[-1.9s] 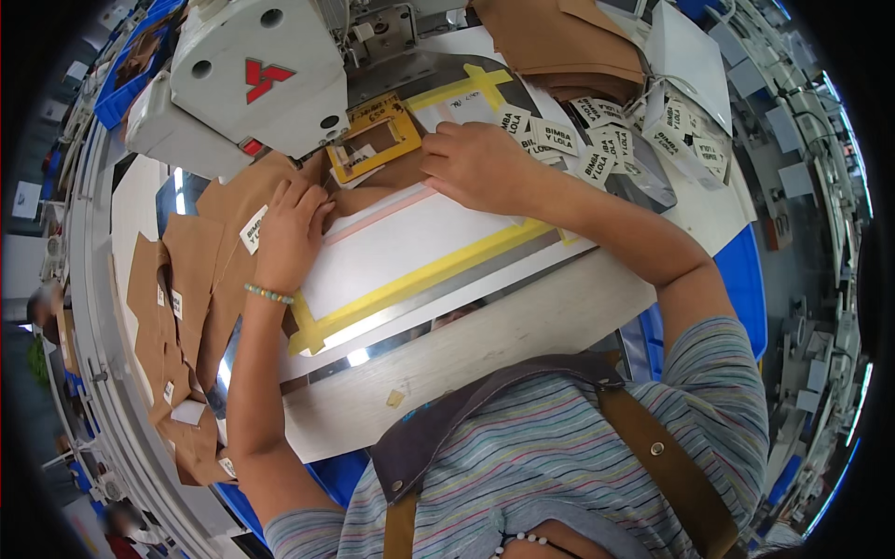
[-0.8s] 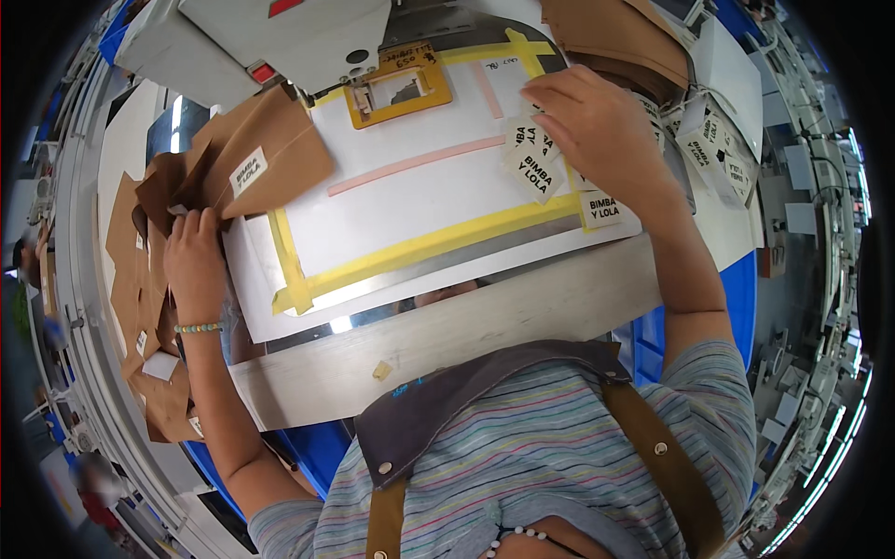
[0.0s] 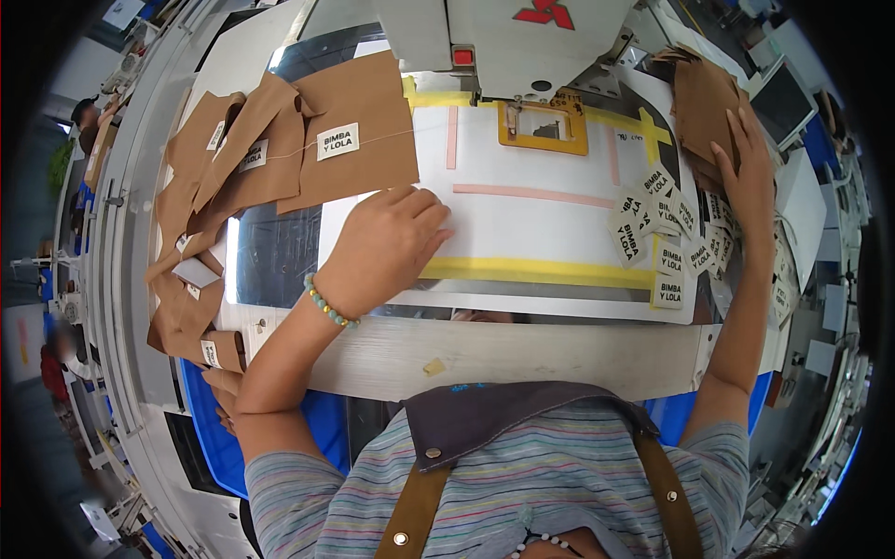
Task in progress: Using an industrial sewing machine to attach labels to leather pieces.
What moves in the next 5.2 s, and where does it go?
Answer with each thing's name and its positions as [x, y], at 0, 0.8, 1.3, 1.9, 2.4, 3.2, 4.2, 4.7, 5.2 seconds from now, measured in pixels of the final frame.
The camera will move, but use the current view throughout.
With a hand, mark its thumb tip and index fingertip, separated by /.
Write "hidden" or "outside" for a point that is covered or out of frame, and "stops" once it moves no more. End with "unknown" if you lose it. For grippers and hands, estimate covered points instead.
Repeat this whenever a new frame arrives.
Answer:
brown leather piece: [703, 112] [703, 112] [703, 112] [711, 110] [729, 106] [566, 131] [543, 148] stops
brown leather piece with label: [266, 154] [230, 179] [254, 188] stops
left hand: [429, 232]/[434, 211] [307, 165]/[285, 146] [584, 444]/[612, 437] [543, 501]/[582, 512] [586, 266]/[622, 246] [472, 172]/[481, 160] [436, 213]/[460, 174] [443, 217]/[460, 174] [434, 215]/[457, 167]
right hand: [723, 140]/[733, 109] [735, 156]/[737, 124] [727, 139]/[734, 116] [737, 136]/[749, 113] [708, 122]/[711, 107] [620, 183]/[608, 158] [594, 231]/[595, 180] [593, 232]/[591, 185] [595, 235]/[586, 191]

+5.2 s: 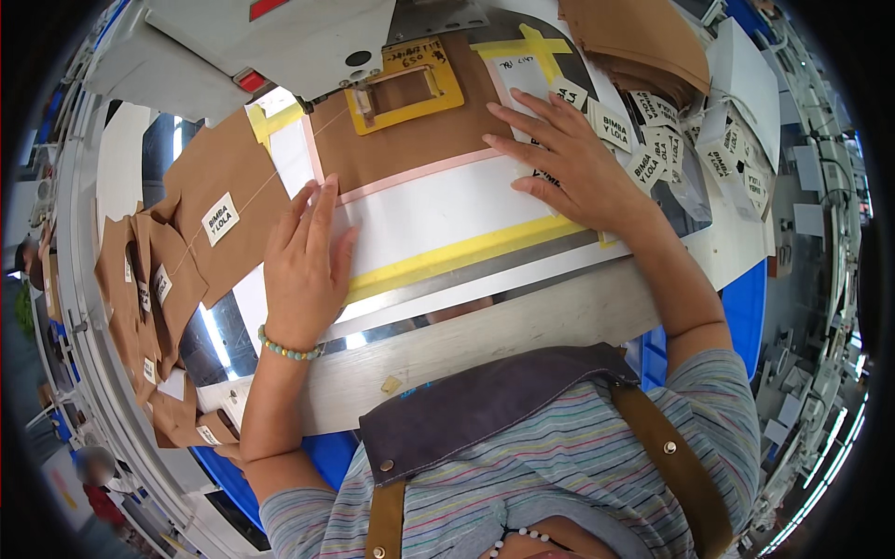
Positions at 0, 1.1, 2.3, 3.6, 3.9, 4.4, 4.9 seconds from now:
white BIMBA Y LOLA label: hidden hidden [433, 158] [449, 84] [406, 88] [403, 94] [401, 95]
left hand: [338, 230]/[335, 176] [335, 230]/[331, 186] [431, 163]/[434, 153] [376, 148]/[376, 126] [377, 148]/[377, 128] [377, 148]/[378, 126] [374, 146]/[369, 117]
right hand: [517, 184]/[491, 140] [585, 89]/[586, 73] [466, 122]/[454, 111] [437, 58]/[419, 72] [433, 58]/[413, 60] [452, 103]/[407, 99] [438, 91]/[386, 93]

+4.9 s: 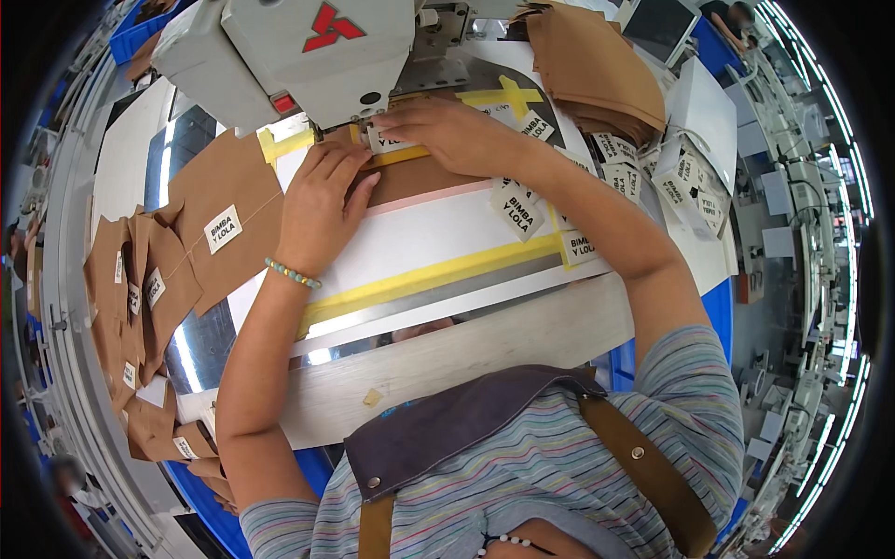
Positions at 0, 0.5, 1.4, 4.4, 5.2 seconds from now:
left hand: [368, 178]/[365, 151] [377, 187]/[377, 144] [352, 185]/[346, 145] [387, 168]/[385, 141] [364, 157]/[370, 127]
right hand: [425, 133]/[381, 132] [447, 139]/[421, 130] [419, 149]/[380, 146] [786, 318]/[781, 193] [436, 286]/[432, 278]

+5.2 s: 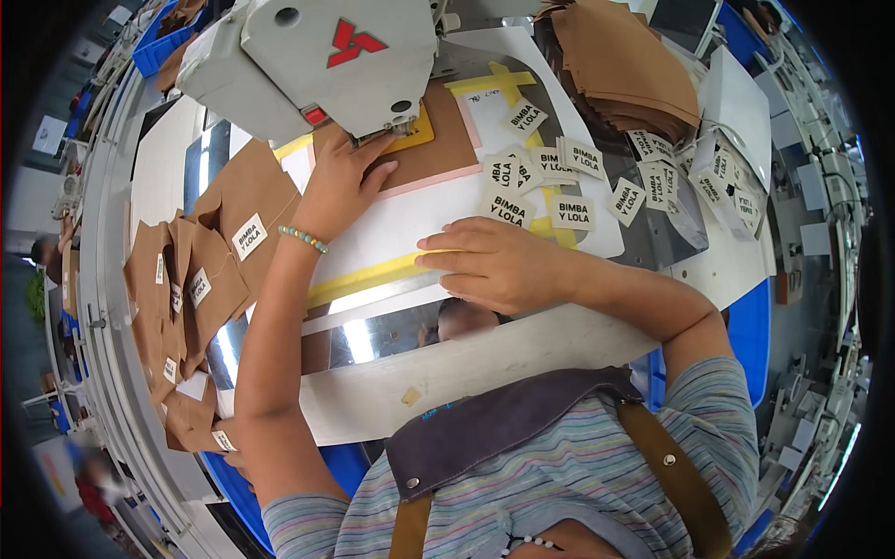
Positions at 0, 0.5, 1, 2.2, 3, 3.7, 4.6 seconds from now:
brown leather piece: [252, 224] [252, 224] [252, 224] [203, 252] [210, 263] stops
brown leather piece: [399, 147] [399, 147] [425, 158] [275, 202] stops
brown leather piece: [626, 59] [626, 59] [626, 59] [626, 59] [611, 57] [610, 70] [422, 153]
white BIMBA Y LOLA label: [403, 140] [403, 140] [403, 140] [274, 206] stops
left hand: [389, 165]/[394, 135] [333, 199]/[319, 149] [364, 193]/[353, 154] [222, 245]/[213, 227] [486, 226]/[496, 207] [539, 125]/[549, 112] [369, 217]/[370, 191]
right hand: [462, 294]/[457, 286] [457, 289]/[455, 279] [468, 203]/[471, 182] [613, 86]/[609, 67] [616, 93]/[614, 69] [594, 131]/[586, 122] [509, 181]/[503, 172]

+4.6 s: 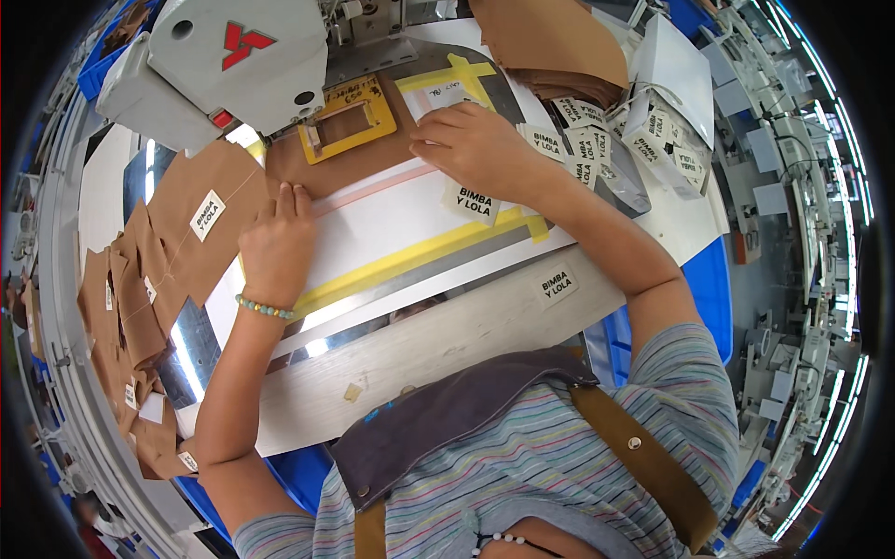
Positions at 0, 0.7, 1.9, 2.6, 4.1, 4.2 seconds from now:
white BIMBA Y LOLA label: [557, 285] [557, 285] [557, 285] [557, 285] [386, 159] [385, 159]
left hand: [298, 215]/[297, 188] [307, 244]/[299, 198] [300, 256]/[300, 210] [286, 248]/[287, 214] [313, 189]/[313, 179] [315, 188]/[316, 177]
right hand: [434, 162]/[426, 153] [438, 212]/[428, 162] [446, 220]/[426, 172] [559, 240]/[543, 214] [396, 143]/[381, 132] [395, 144]/[378, 133]

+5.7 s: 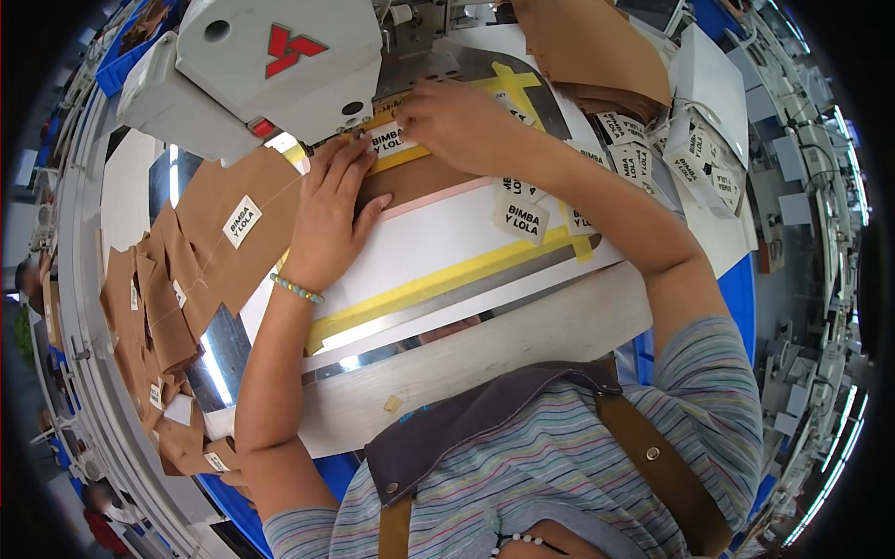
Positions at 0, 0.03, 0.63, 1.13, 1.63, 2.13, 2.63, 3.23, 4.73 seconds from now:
left hand: [384, 198]/[371, 153] [384, 198]/[371, 154] [354, 198]/[344, 157] [344, 202]/[341, 160] [334, 205]/[329, 164] [328, 203]/[324, 160] [344, 190]/[343, 151] [346, 192]/[355, 157] [309, 192]/[291, 154]
right hand: [415, 134]/[403, 125] [422, 140]/[407, 133] [424, 148]/[384, 150] [416, 144]/[382, 152] [411, 134]/[376, 141] [479, 115]/[446, 105] [546, 62]/[526, 57] [547, 63]/[527, 58] [543, 72]/[523, 69]

